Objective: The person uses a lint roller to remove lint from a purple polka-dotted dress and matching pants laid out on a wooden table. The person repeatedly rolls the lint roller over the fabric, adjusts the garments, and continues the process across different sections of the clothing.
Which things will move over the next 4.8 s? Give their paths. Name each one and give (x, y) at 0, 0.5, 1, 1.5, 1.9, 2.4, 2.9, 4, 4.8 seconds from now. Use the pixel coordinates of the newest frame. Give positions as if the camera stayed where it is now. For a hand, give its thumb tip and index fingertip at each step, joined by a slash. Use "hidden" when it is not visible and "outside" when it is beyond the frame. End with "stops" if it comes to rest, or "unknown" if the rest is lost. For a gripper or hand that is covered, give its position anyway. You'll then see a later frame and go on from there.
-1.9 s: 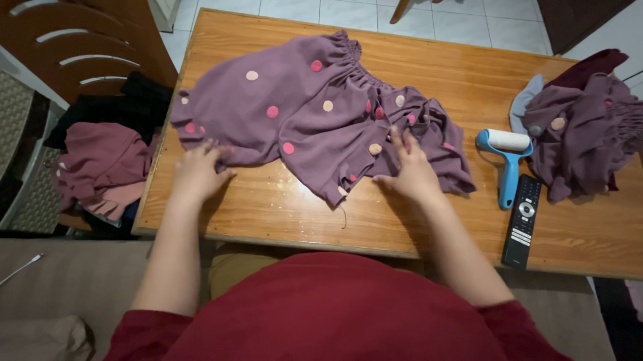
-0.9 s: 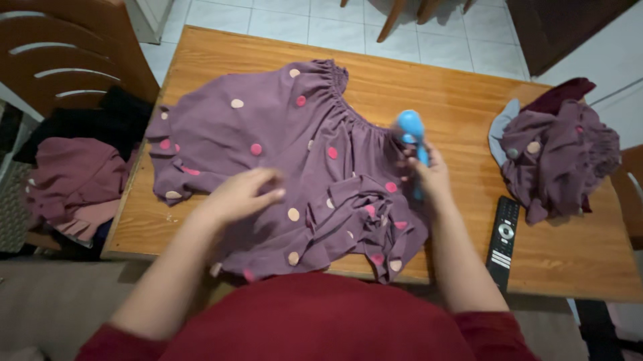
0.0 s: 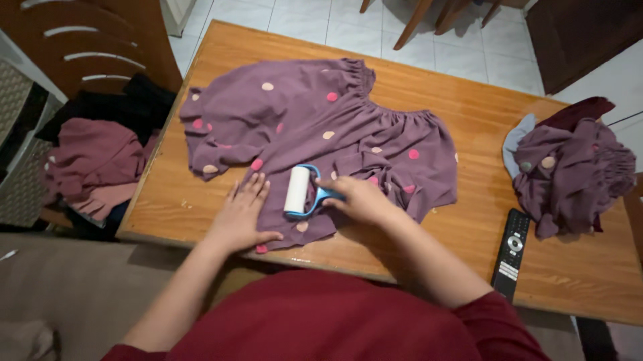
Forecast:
purple polka-dot ruffled top: (320, 145) (327, 145) (320, 148) (330, 146) (326, 163) (321, 162) (325, 160) (326, 164) (319, 169)
blue lint roller with white roll: (306, 193) (366, 189) (365, 185) (371, 186) (419, 278) (407, 148) (369, 140) (311, 191) (267, 197)
left hand: (281, 237)/(267, 180) (282, 242)/(274, 175) (280, 230)/(265, 170) (287, 221)/(270, 167) (256, 225)/(255, 167) (328, 229)/(329, 221) (299, 202)/(291, 154) (265, 189)/(260, 154) (248, 184)/(248, 169)
right hand: (329, 201)/(323, 178) (379, 201)/(373, 177) (384, 192)/(379, 176) (387, 206)/(396, 183) (440, 288)/(430, 268) (417, 176)/(424, 157) (385, 163)/(389, 145) (332, 204)/(327, 187) (295, 205)/(289, 186)

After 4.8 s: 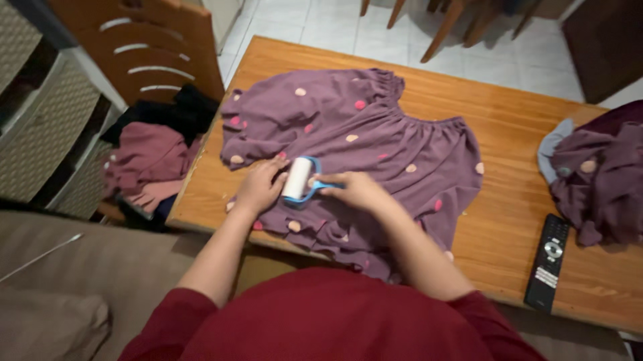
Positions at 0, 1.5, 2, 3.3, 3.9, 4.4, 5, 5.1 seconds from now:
purple polka-dot ruffled top: (352, 162) (345, 154) (345, 154) (372, 173) (414, 195) (419, 195) (406, 184) (402, 178)
blue lint roller with white roll: (304, 182) (438, 213) (445, 133) (427, 191) (436, 157) (447, 146) (450, 148) (443, 148)
left hand: (286, 175)/(286, 162) (395, 208)/(380, 154) (396, 208)/(381, 154) (354, 242)/(358, 227) (313, 199)/(299, 189) (363, 127)/(353, 121) (316, 70)/(298, 49) (304, 102)/(281, 89)
right hand: (328, 195)/(323, 178) (441, 233)/(446, 215) (448, 145)/(454, 135) (437, 221)/(447, 179) (443, 182)/(457, 179) (449, 174)/(457, 173) stops

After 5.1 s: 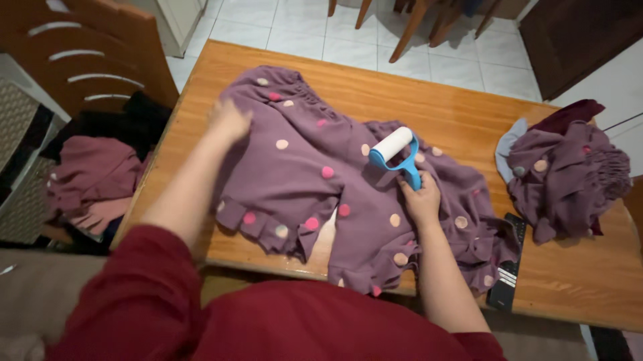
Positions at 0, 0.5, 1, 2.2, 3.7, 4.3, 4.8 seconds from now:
purple polka-dot ruffled top: (360, 186) (349, 187) (345, 195) (337, 183) (301, 198) (306, 183) (327, 189)
blue lint roller with white roll: (397, 153) (420, 145) (415, 142) (316, 220) (177, 206) (289, 236) (229, 197)
left hand: (254, 112)/(229, 98) (232, 137)/(249, 137) (185, 146)/(187, 148) (242, 168)/(243, 143) (148, 192)/(147, 180) (164, 188)/(157, 178) (167, 188)/(159, 175)
right hand: (400, 179)/(411, 178) (415, 170)/(419, 163) (410, 168)/(416, 163) (339, 239)/(331, 218) (202, 221)/(191, 206) (305, 253)/(297, 233) (250, 216)/(242, 198)

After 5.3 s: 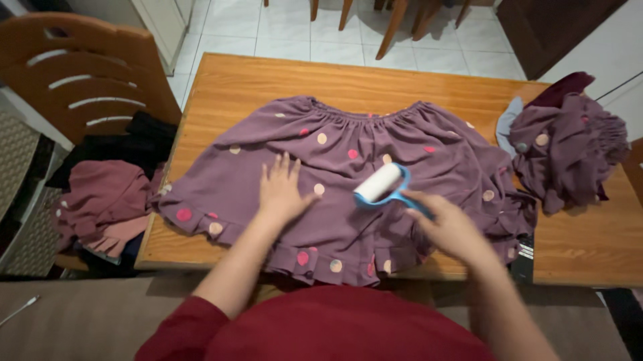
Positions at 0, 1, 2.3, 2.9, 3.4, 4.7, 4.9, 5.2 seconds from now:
blue lint roller with white roll: (386, 189) (387, 223) (366, 179) (368, 191) (433, 205) (416, 228) (369, 172) (348, 138)
left hand: (315, 194)/(292, 159) (280, 160)/(274, 152) (279, 154)/(260, 127) (279, 166)/(258, 136) (343, 213)/(340, 176) (331, 207)/(311, 159) stops
right hand: (405, 216)/(402, 195) (401, 239)/(398, 218) (377, 194)/(374, 177) (382, 210)/(381, 193) (453, 230)/(457, 205) (430, 245)/(427, 225) (382, 188)/(382, 172) (357, 156)/(358, 140)

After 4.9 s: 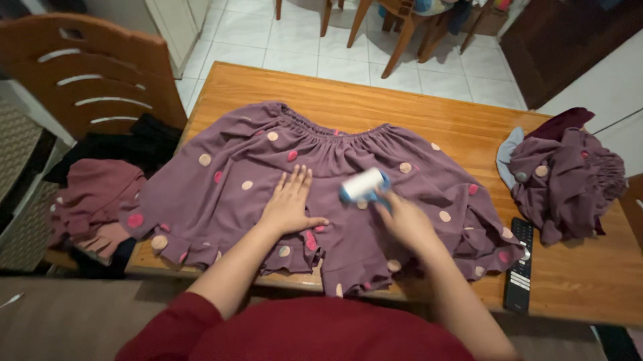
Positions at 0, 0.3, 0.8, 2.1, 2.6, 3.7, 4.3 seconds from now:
blue lint roller with white roll: (367, 190) (347, 155) (436, 202) (362, 257) (440, 221) (418, 248) (352, 149)
left hand: (325, 223)/(307, 169) (324, 222)/(310, 172) (343, 181)/(327, 162) (316, 221)/(321, 204) (311, 241)/(307, 204) (334, 237)/(310, 183) (329, 236)/(308, 185)
right hand: (379, 207)/(380, 190) (356, 173)/(357, 157) (449, 234)/(450, 211) (384, 257)/(369, 241) (460, 231)/(453, 215) (432, 265)/(428, 243) (359, 165)/(361, 151)

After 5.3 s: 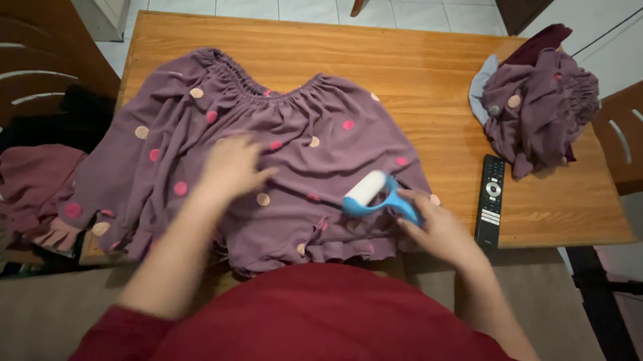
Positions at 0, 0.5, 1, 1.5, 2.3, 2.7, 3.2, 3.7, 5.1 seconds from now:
purple polka-dot ruffled top: (256, 165) (251, 167) (251, 167) (243, 161) (245, 157) (247, 155) (253, 154) (260, 156) (260, 167)
blue lint roller with white roll: (376, 197) (344, 110) (407, 181) (376, 177) (356, 169) (382, 172) (370, 142) (415, 146) (282, 211)
left hand: (273, 178)/(262, 150) (331, 176)/(308, 122) (331, 177)/(305, 121) (325, 161)/(308, 125) (304, 216)/(294, 153) (293, 221)/(286, 161) (288, 219)/(265, 188) (304, 209)/(296, 160) (258, 225)/(258, 202)
right hand: (400, 221)/(401, 187) (356, 121)/(360, 110) (426, 200)/(430, 184) (400, 192)/(399, 176) (381, 177)/(373, 161) (409, 181)/(400, 165) (381, 169)/(393, 156) (421, 184)/(437, 156) (307, 205)/(297, 190)

